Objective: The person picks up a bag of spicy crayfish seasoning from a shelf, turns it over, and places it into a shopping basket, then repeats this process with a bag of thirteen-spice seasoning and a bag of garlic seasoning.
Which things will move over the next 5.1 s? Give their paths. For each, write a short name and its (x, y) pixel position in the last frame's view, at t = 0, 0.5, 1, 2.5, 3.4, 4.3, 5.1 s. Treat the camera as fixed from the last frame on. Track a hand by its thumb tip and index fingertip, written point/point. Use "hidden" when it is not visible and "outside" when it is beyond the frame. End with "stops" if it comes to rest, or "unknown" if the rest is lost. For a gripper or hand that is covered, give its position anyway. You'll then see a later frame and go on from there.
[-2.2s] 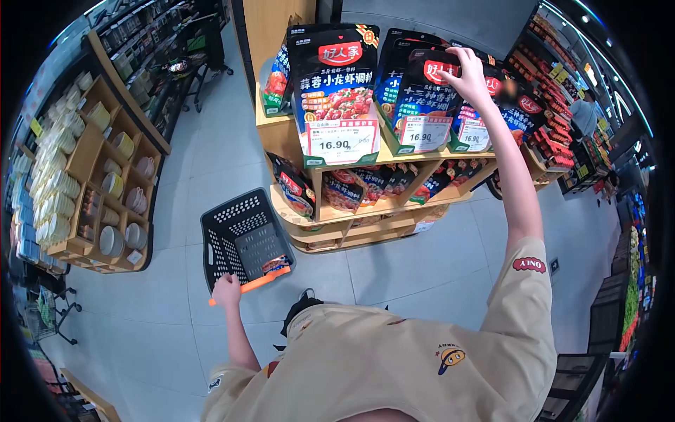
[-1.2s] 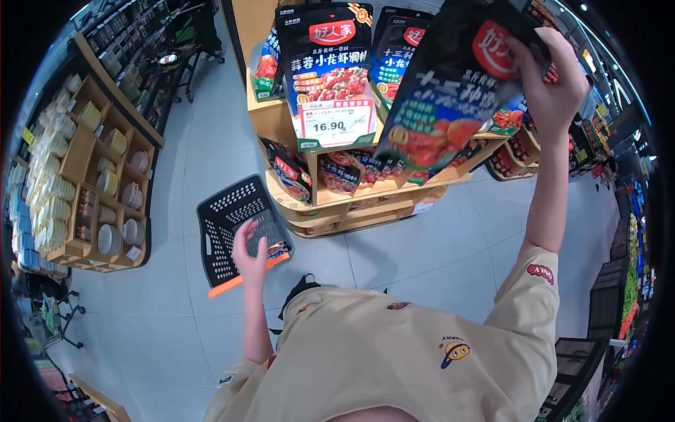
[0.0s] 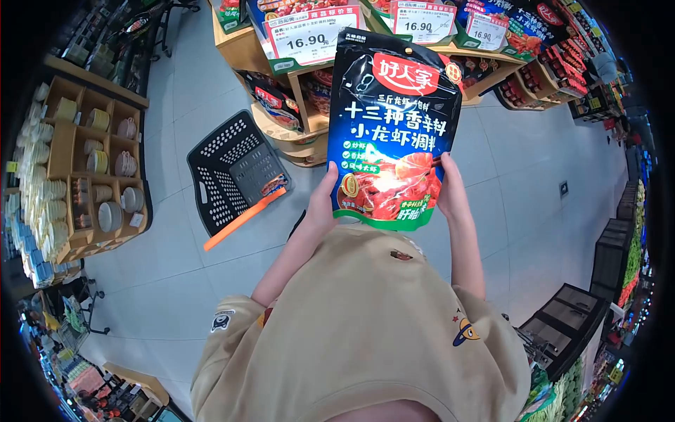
thirteen-spice crayfish seasoning bag: (392, 132) (397, 143) (393, 148) (363, 159) (363, 163) (363, 164) (371, 165)
left hand: (333, 160)/(358, 157) (343, 158)/(368, 161) (343, 158)/(369, 163) (336, 167)/(363, 163) (333, 170)/(358, 164) (335, 171)/(359, 165) (341, 172)/(363, 163)
right hand: (443, 150)/(431, 142) (441, 158)/(426, 155) (437, 159)/(423, 159) (438, 174)/(428, 156) (410, 173)/(427, 141) (408, 173)/(427, 140) (418, 169)/(440, 139)

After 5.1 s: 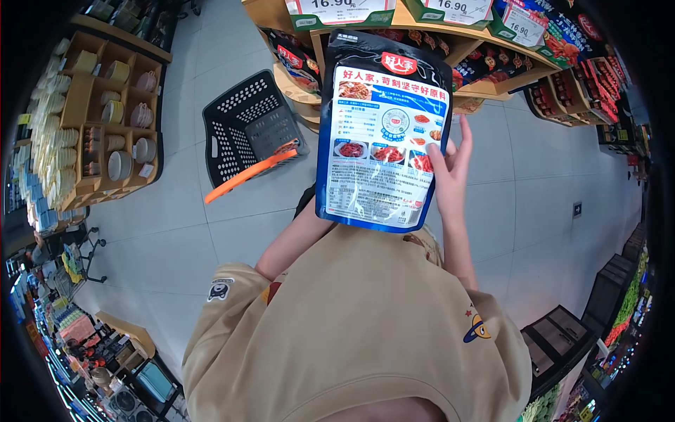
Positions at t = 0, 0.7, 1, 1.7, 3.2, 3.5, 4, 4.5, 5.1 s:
black shopping basket with orange handle: (251, 132) (251, 132) (251, 132) (217, 140) (221, 124) (221, 119) (237, 134) (271, 167) (287, 206)
thirteen-spice crayfish seasoning bag: (384, 133) (420, 182) (400, 193) (233, 133) (205, 109) (211, 104) (242, 125) (280, 159) (274, 202)
right hand: (434, 144)/(461, 118) (474, 114)/(471, 89) (442, 130)/(439, 131) (242, 117)/(249, 116) (270, 141)/(272, 143) (268, 129)/(268, 132) (269, 152)/(274, 145) (314, 187)/(319, 186) (344, 259)/(344, 258)

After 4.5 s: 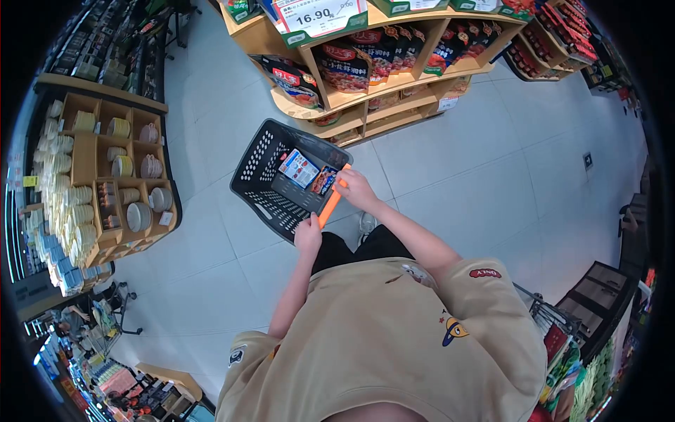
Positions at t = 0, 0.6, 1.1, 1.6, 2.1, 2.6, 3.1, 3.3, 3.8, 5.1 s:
black shopping basket with orange handle: (291, 179) (291, 240) (310, 269) (322, 269) (382, 240) (464, 204) (501, 161) (512, 139) (530, 108) (537, 116)
thirteen-spice crayfish seasoning bag: (298, 168) (303, 207) (332, 232) (352, 238) (391, 222) (448, 196) (478, 166) (490, 151) (512, 123) (519, 130)
left hand: (313, 213)/(318, 226) (353, 287)/(347, 279) (328, 304)/(318, 303) (314, 270)/(308, 265) (352, 223)/(346, 220) (412, 191)/(405, 188) (459, 159)/(452, 157) (478, 147)/(471, 146) (514, 124)/(519, 112) outside
right hand: (335, 185)/(340, 183) (379, 249)/(379, 249) (350, 308)/(355, 307) (313, 288)/(322, 283) (348, 247)/(355, 245) (406, 214)/(413, 214) (454, 182)/(458, 181) (473, 168)/(477, 169) (503, 154)/(504, 155) (519, 143)/(518, 145)

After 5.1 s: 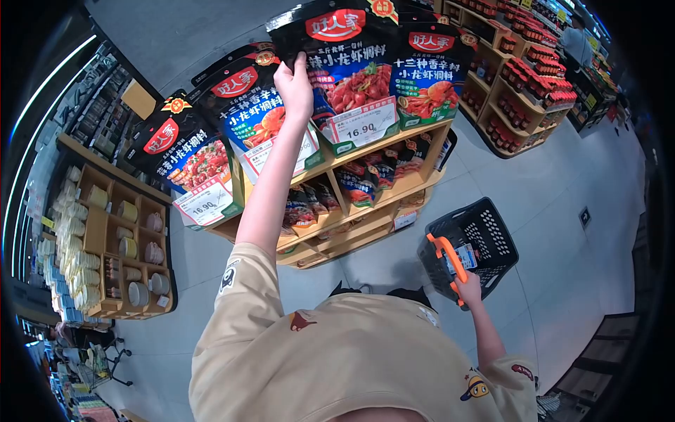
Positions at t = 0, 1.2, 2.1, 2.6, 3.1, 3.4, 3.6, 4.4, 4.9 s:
black shopping basket with orange handle: (468, 250) (453, 256) (450, 255) (451, 255) (451, 256) (451, 255) (451, 255) (466, 244) (470, 245)
thirteen-spice crayfish seasoning bag: (464, 256) (445, 257) (445, 257) (445, 257) (445, 257) (445, 257) (445, 257) (454, 254) (459, 253)
spicy crayfish seasoning bag: (343, 65) (303, 174) (309, 183) (312, 188) (313, 189) (314, 189) (315, 189) (388, 230) (385, 237)
left hand: (300, 53)/(308, 55) (326, 138)/(339, 148) unknown
right hand: (457, 278)/(459, 278) (457, 278)/(458, 278) (458, 278)/(459, 277) (458, 277)/(459, 276) (458, 277)/(459, 277) (458, 277)/(459, 277) (457, 277)/(458, 277) (456, 277)/(460, 275) (460, 296)/(463, 293)

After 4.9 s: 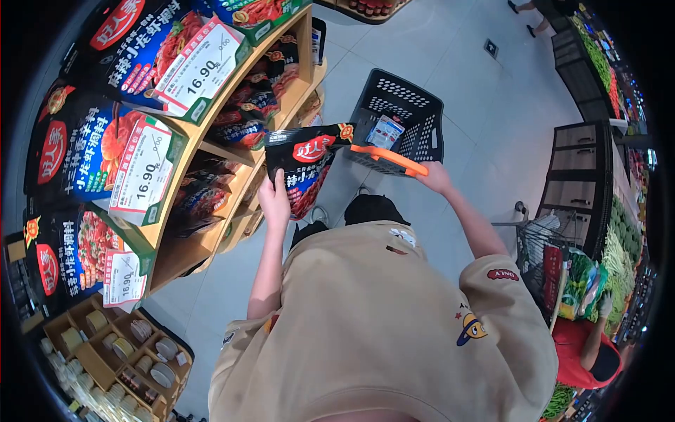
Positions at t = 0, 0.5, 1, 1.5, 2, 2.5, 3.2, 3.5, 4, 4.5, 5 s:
black shopping basket with orange handle: (397, 121) (410, 127) (414, 123) (401, 130) (400, 125) (392, 116) (413, 167) stops
thirteen-spice crayfish seasoning bag: (386, 132) (390, 128) (404, 121) (402, 119) hidden hidden hidden hidden hidden hidden hidden
spicy crayfish seasoning bag: (304, 169) (341, 132) (375, 135) (373, 133) (385, 120) (371, 136) (376, 150) stops
left hand: (281, 169)/(284, 171) (342, 131)/(341, 134) (374, 132)/(371, 134) (381, 141)/(380, 138) (387, 155)/(387, 154) (342, 178)/(342, 173) (297, 209)/(295, 201) (296, 215)/(294, 207) (292, 208)/(290, 198) (299, 115)/(260, 67) (277, 82)/(334, 58)
right hand: (416, 176)/(417, 171) (429, 201)/(432, 197) (430, 204)/(433, 198) (418, 216)/(420, 210) (413, 207)/(419, 203) (409, 176)/(414, 173) outside outside unknown

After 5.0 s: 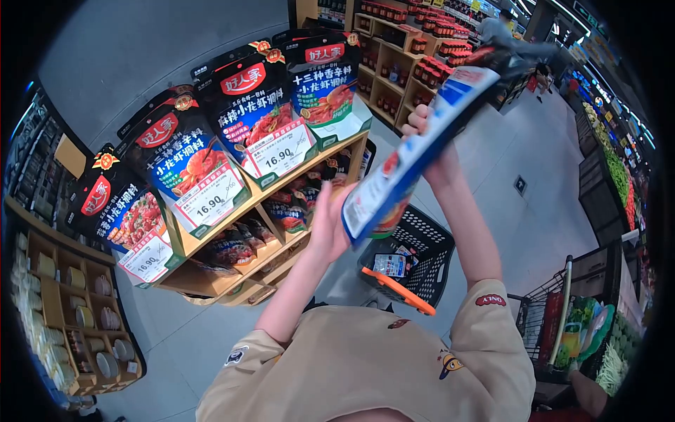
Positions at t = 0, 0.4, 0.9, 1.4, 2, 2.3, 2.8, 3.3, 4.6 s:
thirteen-spice crayfish seasoning bag: (427, 146) (414, 170) (378, 192) (370, 195) (367, 194) (367, 195) (370, 198) (371, 198) (402, 251)
left hand: (329, 186)/(366, 182) (369, 239)/(385, 227) (356, 247)/(356, 237) (351, 246)/(350, 235) unknown
right hand: (431, 109)/(416, 107) (386, 148)/(374, 161) (393, 180)/(368, 187) (389, 219)/(387, 203) (388, 215)/(385, 201) (390, 214)/(386, 202) (392, 217)/(388, 204) (393, 217)/(387, 207) (443, 228)/(443, 227)

